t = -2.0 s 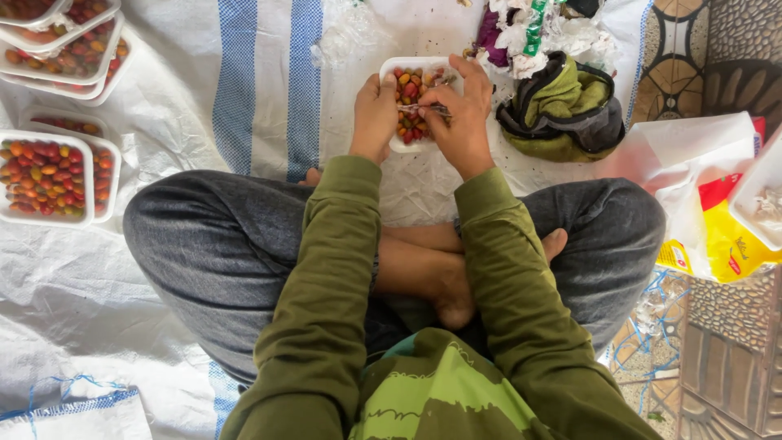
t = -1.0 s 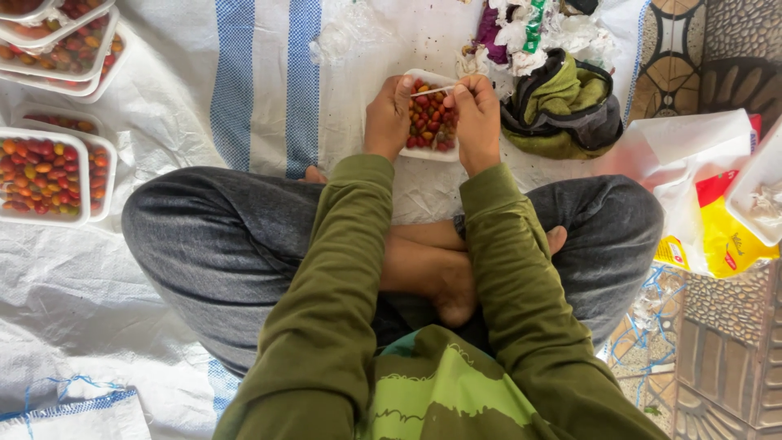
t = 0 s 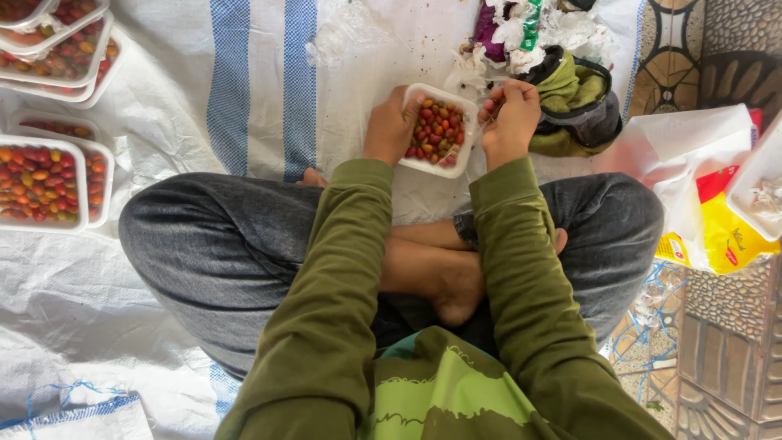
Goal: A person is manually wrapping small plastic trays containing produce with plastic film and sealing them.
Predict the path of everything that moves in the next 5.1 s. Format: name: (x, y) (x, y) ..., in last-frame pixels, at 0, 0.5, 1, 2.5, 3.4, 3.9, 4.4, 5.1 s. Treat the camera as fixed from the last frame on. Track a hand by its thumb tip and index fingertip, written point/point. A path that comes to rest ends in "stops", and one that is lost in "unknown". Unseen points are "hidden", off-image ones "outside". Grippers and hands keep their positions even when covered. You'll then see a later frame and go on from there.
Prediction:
white tray of small red and orange produce: (436, 131) (413, 117) (408, 112) stops
thin strip of clear plastic film: (481, 103) (516, 102) (577, 23) hidden hidden hidden hidden hidden
sheet of clear plastic film: (342, 34) (342, 34) (330, 47) (397, 40) (375, 13) (377, 16) (387, 30) (453, 21)
left hand: (422, 95)/(417, 94) (385, 81)/(384, 94) (337, 75)/(328, 72) outside outside outside/(354, 8) (388, 18)/(382, 27) (344, 4)/(334, 13)
right hand: (512, 84)/(509, 85) (558, 71)/(555, 76) outside (417, 57)/(422, 63) (437, 42)/(437, 45) (420, 52)/(423, 57) (403, 53)/(405, 59) (483, 15)/(486, 25)

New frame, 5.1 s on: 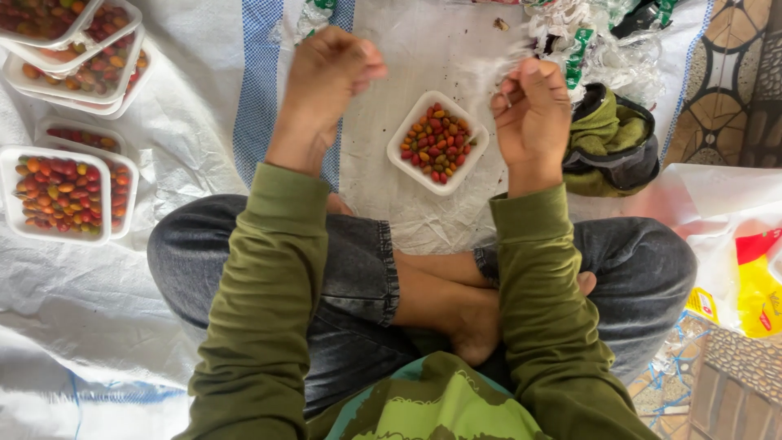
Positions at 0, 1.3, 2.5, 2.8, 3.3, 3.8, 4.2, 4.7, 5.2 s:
sheet of clear plastic film: (495, 70) (463, 104) (426, 100) (434, 95) (448, 95) (437, 77) (418, 79) (455, 83) (401, 124)
left hand: (380, 45)/(370, 53) (423, 116)/(420, 124) (420, 58)/(423, 66) (399, 43)/(403, 41) (441, 86)/(431, 100) (388, 41)/(409, 58) (356, 30)/(373, 54) (380, 79)/(380, 82) (417, 60)/(413, 83)
right hand: (526, 62)/(528, 73) (511, 68)/(511, 77) (439, 105)/(436, 118) (476, 79)/(479, 99) (499, 69)/(484, 86) (495, 69)/(485, 83) (477, 81)/(467, 97) (555, 74)/(544, 80) (487, 95)/(466, 81)

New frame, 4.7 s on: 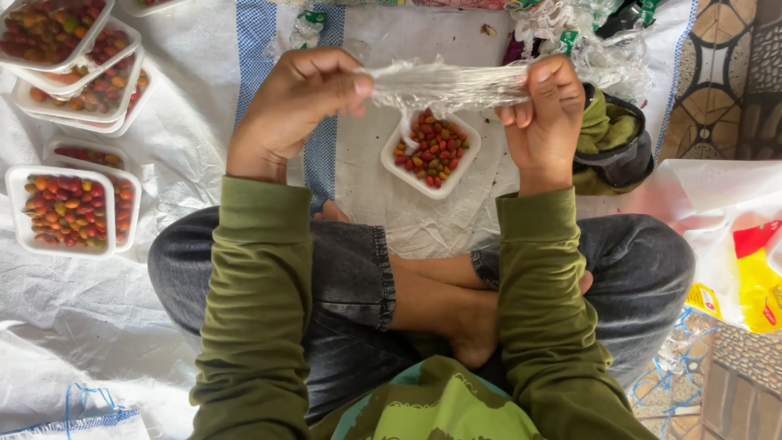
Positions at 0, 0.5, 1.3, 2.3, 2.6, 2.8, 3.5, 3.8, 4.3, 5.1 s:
sheet of clear plastic film: (445, 86) (392, 127) (429, 139) (423, 154) (426, 123) (429, 111) (409, 177) (406, 156) (433, 157) (437, 136)
left hand: (371, 85)/(371, 87) (404, 65)/(403, 87) (392, 153)/(390, 157) (407, 124)/(404, 146) (345, 82)/(352, 106) (337, 71)/(349, 87) (393, 113)/(410, 124) (386, 101)/(396, 114) (409, 147)/(407, 160) (403, 87)/(402, 100)
right hand: (544, 73)/(533, 80) (476, 96)/(457, 83) (525, 104)/(523, 109) (462, 145)/(451, 133) (521, 125)/(515, 133) (537, 123)/(537, 125) (431, 181)/(410, 205) (436, 157)/(440, 165) (499, 127)/(497, 135) (491, 126)/(489, 147)

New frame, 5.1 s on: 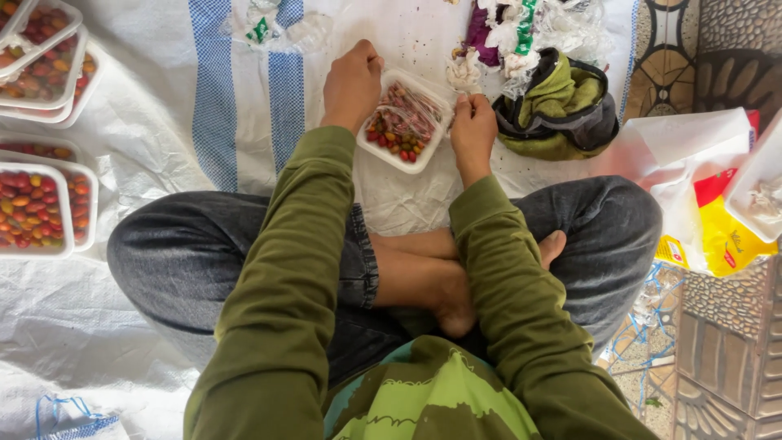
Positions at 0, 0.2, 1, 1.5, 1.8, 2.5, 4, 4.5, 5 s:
white tray of small red and orange produce: (404, 121) (404, 125) (399, 128) (408, 114) (417, 109) (432, 95) (437, 89) (433, 89) (430, 91)
sheet of clear plastic film: (412, 108) (412, 113) (401, 118) (408, 113) (417, 111) (436, 91) (437, 95) (431, 90) (428, 91)
left hand: (374, 57)/(374, 71) (377, 60)/(376, 70) (377, 64)/(376, 81) (403, 111)/(412, 110) (387, 93)/(391, 99) (420, 105)/(413, 101) (401, 126)/(408, 129) (402, 109)/(375, 102) (400, 89)/(398, 96)
right hand: (464, 94)/(464, 116) (461, 97)/(462, 118) (426, 96)/(421, 112) (450, 82)/(442, 99) (460, 75)/(451, 94) (473, 65)/(469, 92) (488, 66)/(469, 72) (479, 66)/(467, 85) (476, 67)/(462, 88)

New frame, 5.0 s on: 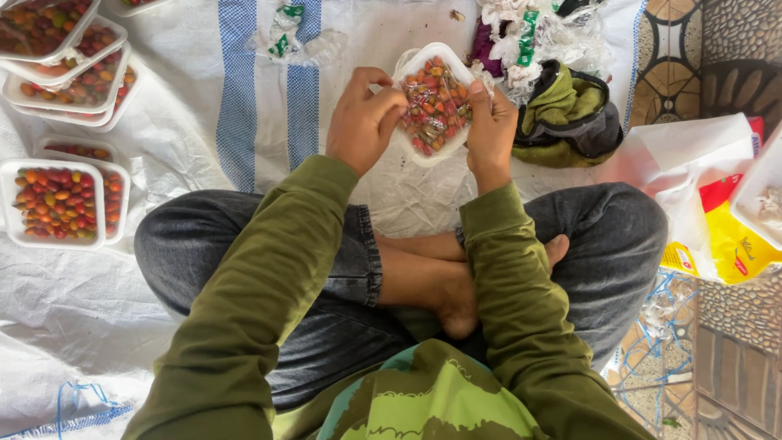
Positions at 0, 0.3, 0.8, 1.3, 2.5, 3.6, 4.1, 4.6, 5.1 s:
white tray of small red and orange produce: (431, 104) (426, 105) (416, 117) (427, 108) (426, 105) (420, 116) (413, 111) (421, 104) (411, 108)
sheet of clear plastic film: (430, 104) (420, 101) (415, 121) (427, 110) (419, 101) (420, 120) (415, 117) (423, 107) (413, 109)
left hand: (403, 102)/(402, 108) (334, 71)/(335, 74) (341, 103)/(348, 102) (373, 87)/(342, 116) (329, 73)/(336, 87) (373, 137)/(391, 121) (380, 127)/(390, 121) (377, 115)/(379, 117) (387, 67)/(377, 97)
right hand: (476, 82)/(464, 102) (475, 83)/(475, 115) (466, 90)/(462, 117) (474, 84)/(460, 100) (478, 86)/(466, 104) (465, 84)/(456, 94) (454, 77)/(440, 96) (466, 74)/(450, 88) (451, 89)/(435, 81)

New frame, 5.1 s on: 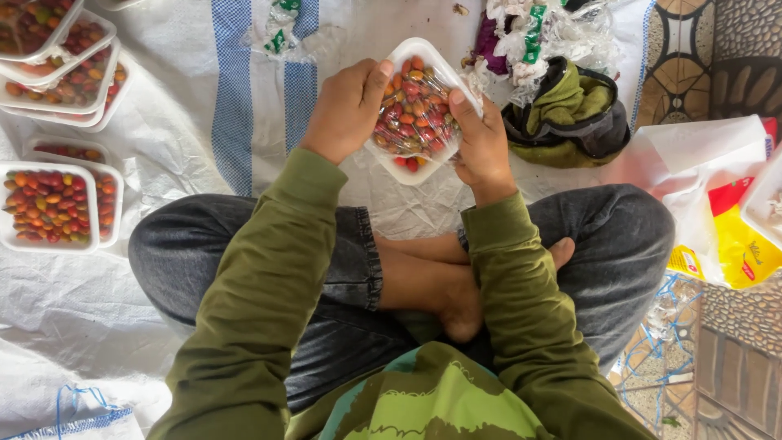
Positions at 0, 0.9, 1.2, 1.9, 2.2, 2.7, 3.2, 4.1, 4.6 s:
white tray of small red and orange produce: (413, 111) (421, 120) (413, 112) (376, 81) (344, 55) (386, 70) (391, 70) (366, 60) (385, 72)
sheet of clear plastic film: (415, 112) (424, 122) (417, 117) (392, 92) (351, 59) (389, 74) (392, 75) (373, 65) (389, 76)
left hand: (389, 69)/(378, 99) (395, 77)/(405, 100) (384, 69)/(360, 106) (328, 39)/(330, 83) (279, 14)/(287, 60) (340, 55)/(348, 82) (345, 57)/(362, 70) (312, 39)/(330, 60) (338, 61)/(351, 79)
right hand: (456, 91)/(439, 82) (501, 83)/(484, 96) (474, 87)/(447, 103) (461, 104)/(450, 123) (466, 104)/(459, 120) (442, 103)/(428, 121) (411, 94)/(424, 130) (445, 121)/(453, 138) (436, 98)/(426, 95)

